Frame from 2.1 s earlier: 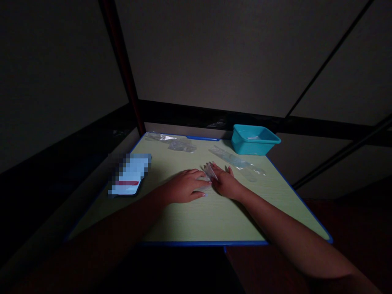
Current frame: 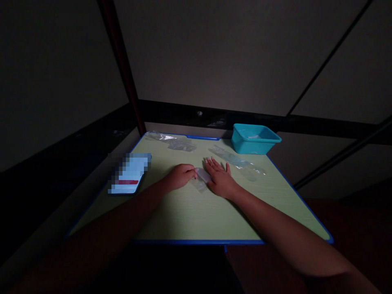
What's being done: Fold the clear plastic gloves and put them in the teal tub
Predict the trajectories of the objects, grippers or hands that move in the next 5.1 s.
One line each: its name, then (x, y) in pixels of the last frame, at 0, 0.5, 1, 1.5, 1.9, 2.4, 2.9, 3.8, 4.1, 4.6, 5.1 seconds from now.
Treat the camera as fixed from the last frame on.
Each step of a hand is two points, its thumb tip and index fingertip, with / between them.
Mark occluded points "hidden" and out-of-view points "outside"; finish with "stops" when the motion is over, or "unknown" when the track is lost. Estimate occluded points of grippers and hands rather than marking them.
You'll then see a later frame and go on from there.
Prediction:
clear plastic glove: (201, 179) (201, 179) (201, 179) (200, 182) (202, 182) (201, 180) (204, 183) (194, 179) (193, 183) (193, 180) (199, 178)
left hand: (196, 171)/(196, 178) (194, 173)/(195, 180) (196, 171)/(195, 171) (195, 178)/(196, 174) (195, 179)/(196, 175) (197, 173)/(200, 173) (199, 183)/(206, 176) (189, 158)/(192, 151) (188, 157)/(190, 151) (188, 159)/(190, 151) (202, 185)/(202, 167)
right hand: (209, 182)/(204, 162) (213, 183)/(204, 164) (213, 184)/(200, 165) (206, 181)/(195, 168) (212, 187)/(200, 166) (204, 184)/(205, 188) (205, 178)/(206, 181) (194, 194)/(188, 173) (192, 196)/(186, 180) (195, 189)/(190, 170) (201, 184)/(198, 167)

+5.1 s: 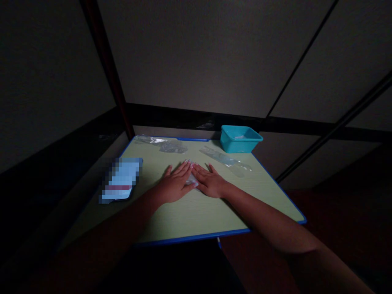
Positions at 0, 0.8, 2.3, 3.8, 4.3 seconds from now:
clear plastic glove: (192, 178) (195, 181) (198, 167) (240, 136) (239, 138)
left hand: (195, 184)/(194, 167) (189, 180)/(186, 166) (193, 168)/(193, 173) (187, 167)/(187, 175) (186, 167)/(187, 172)
right hand: (194, 184)/(190, 168) (199, 182)/(206, 177) (202, 170)/(203, 171) (242, 132)/(244, 132) (240, 135)/(242, 132)

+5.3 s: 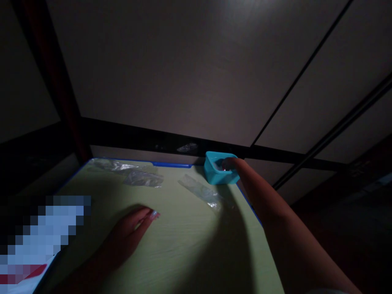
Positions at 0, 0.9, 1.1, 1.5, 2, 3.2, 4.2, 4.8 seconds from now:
clear plastic glove: (204, 192) (195, 186) (189, 181) (162, 239) (148, 257) (162, 232) (168, 236) (166, 247)
left hand: (156, 213)/(157, 221) (156, 212)/(158, 214) (157, 210)/(159, 211) (157, 215)/(160, 200) unknown

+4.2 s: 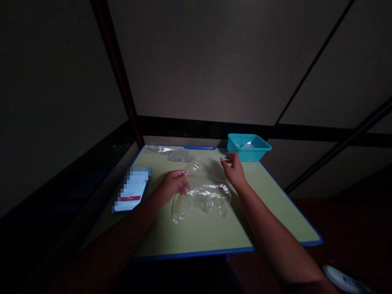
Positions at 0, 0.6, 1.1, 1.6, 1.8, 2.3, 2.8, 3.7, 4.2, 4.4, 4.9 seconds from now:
clear plastic glove: (202, 193) (202, 197) (198, 188) (202, 199) (205, 195) (199, 203) (197, 204) (195, 206) (191, 200) (193, 200) (194, 205)
left hand: (190, 172)/(192, 176) (195, 179)/(193, 181) (174, 157)/(183, 165) (195, 184)/(199, 175) (202, 206)/(205, 185) (201, 197)/(204, 180) (200, 188)/(202, 175) (203, 190)/(201, 175) (186, 176)/(178, 166) (193, 178)/(188, 165) (203, 190)/(201, 176)
right hand: (220, 158)/(225, 155) (211, 169)/(215, 171) (217, 162)/(217, 168) (219, 170)/(218, 170) (215, 170)/(214, 162) (197, 200)/(196, 179) (197, 191)/(200, 174) (197, 193)/(203, 172) unknown

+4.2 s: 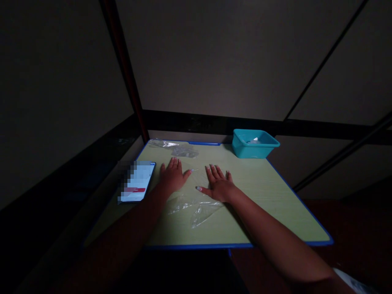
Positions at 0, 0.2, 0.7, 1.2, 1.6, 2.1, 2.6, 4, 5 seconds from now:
clear plastic glove: (195, 194) (197, 195) (198, 200) (196, 193) (201, 202) (201, 194) (198, 191) (207, 186) (203, 185)
left hand: (190, 170)/(182, 161) (197, 172)/(192, 160) (207, 185)/(205, 171) (189, 171)/(179, 162) (210, 184)/(207, 168) (201, 182)/(194, 167) (195, 173)/(186, 158) (214, 191)/(210, 170) (199, 179)/(190, 162)

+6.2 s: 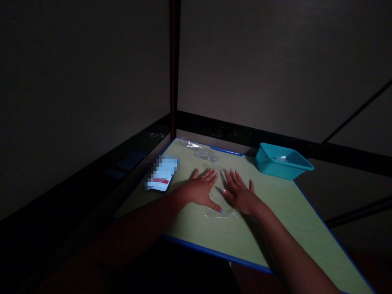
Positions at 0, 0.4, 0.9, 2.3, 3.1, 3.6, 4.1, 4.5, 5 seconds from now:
clear plastic glove: (218, 194) (217, 195) (220, 192) (217, 192) (217, 197) (225, 194) (227, 198) (222, 195) (226, 200)
left hand: (221, 212)/(220, 175) (216, 214)/(218, 178) (217, 213)/(216, 175) (216, 209)/(217, 175) (217, 191)/(217, 174) (221, 204)/(222, 203) (222, 213)/(217, 221) (219, 206)/(211, 213) (224, 213)/(222, 206)
right hand: (223, 190)/(225, 173) (221, 213)/(221, 180) (233, 203)/(235, 174) (221, 213)/(222, 178) (224, 203)/(223, 178) (229, 190)/(231, 175) stops

